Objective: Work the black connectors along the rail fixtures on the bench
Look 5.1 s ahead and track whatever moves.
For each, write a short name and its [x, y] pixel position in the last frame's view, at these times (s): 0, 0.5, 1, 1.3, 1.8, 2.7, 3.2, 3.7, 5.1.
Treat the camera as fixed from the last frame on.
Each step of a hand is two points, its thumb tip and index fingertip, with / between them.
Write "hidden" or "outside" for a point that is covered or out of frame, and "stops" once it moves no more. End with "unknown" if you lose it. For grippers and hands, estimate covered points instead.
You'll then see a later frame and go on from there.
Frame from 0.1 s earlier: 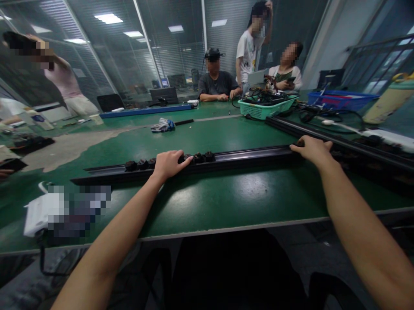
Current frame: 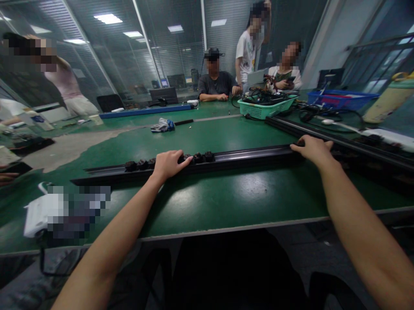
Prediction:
black plastic connector: [301, 144] [305, 143] [306, 142] [306, 142] [307, 143] [329, 139] hidden hidden hidden
right hand: [291, 146]/[298, 146] [295, 146]/[301, 146] [296, 145]/[302, 145] [297, 145]/[302, 145] [297, 144]/[303, 145] [320, 139]/[328, 139] [315, 150]/[318, 149] unknown

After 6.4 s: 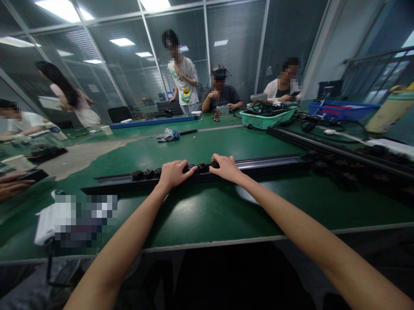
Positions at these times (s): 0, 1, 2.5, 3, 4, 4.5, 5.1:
black plastic connector: [215, 164] [218, 164] [219, 163] [220, 163] [222, 164] stops
right hand: [210, 167]/[212, 165] [213, 167]/[214, 164] [214, 167]/[216, 164] [215, 167]/[217, 164] [217, 167]/[219, 164] stops

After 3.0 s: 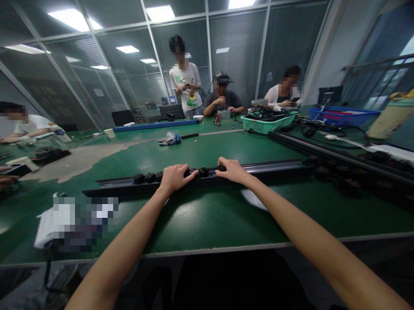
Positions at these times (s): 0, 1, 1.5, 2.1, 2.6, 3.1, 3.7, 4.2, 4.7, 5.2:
black plastic connector: [221, 168] [223, 168] [225, 167] [226, 167] [226, 166] [226, 167] [227, 166] [229, 166] stops
right hand: [216, 171]/[218, 168] [219, 171]/[221, 168] [219, 171]/[221, 168] [220, 171]/[223, 168] [220, 171]/[225, 168] [220, 172]/[225, 169] [220, 170]/[226, 168] [224, 170]/[227, 168] stops

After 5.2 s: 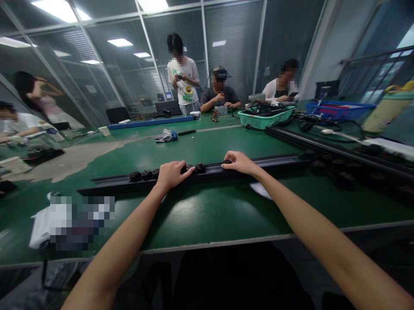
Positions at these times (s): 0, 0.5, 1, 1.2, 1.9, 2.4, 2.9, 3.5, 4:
black plastic connector: [228, 161] [229, 162] [230, 162] [230, 161] [233, 162] [233, 163] [235, 162] stops
right hand: [221, 166]/[227, 163] [222, 166]/[227, 163] [223, 167]/[228, 164] [225, 167]/[229, 163] [225, 166]/[228, 164] [227, 165]/[229, 165] stops

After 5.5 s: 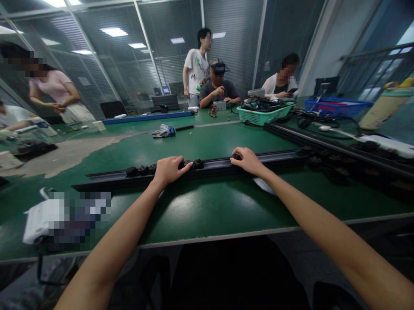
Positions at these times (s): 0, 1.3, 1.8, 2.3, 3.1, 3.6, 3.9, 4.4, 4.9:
right hand: [230, 160]/[233, 158] [233, 159]/[235, 158] [233, 159]/[236, 158] [235, 158]/[238, 158] [237, 157]/[240, 157] stops

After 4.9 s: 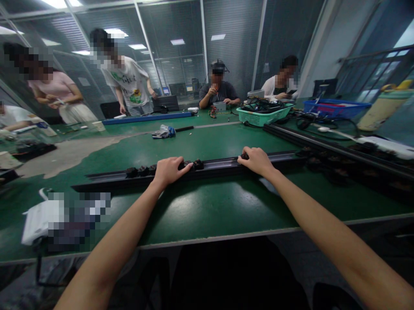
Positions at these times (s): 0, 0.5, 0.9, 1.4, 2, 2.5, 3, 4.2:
black plastic connector: [245, 155] [246, 155] [246, 155] [247, 155] [248, 154] [250, 154] [252, 153] [254, 154]
right hand: [239, 157]/[243, 158] [240, 156]/[244, 157] [241, 156]/[246, 157] [241, 156]/[246, 157] [242, 156]/[248, 157] [243, 156]/[249, 157] [245, 155]/[250, 156] [248, 157]/[251, 158]

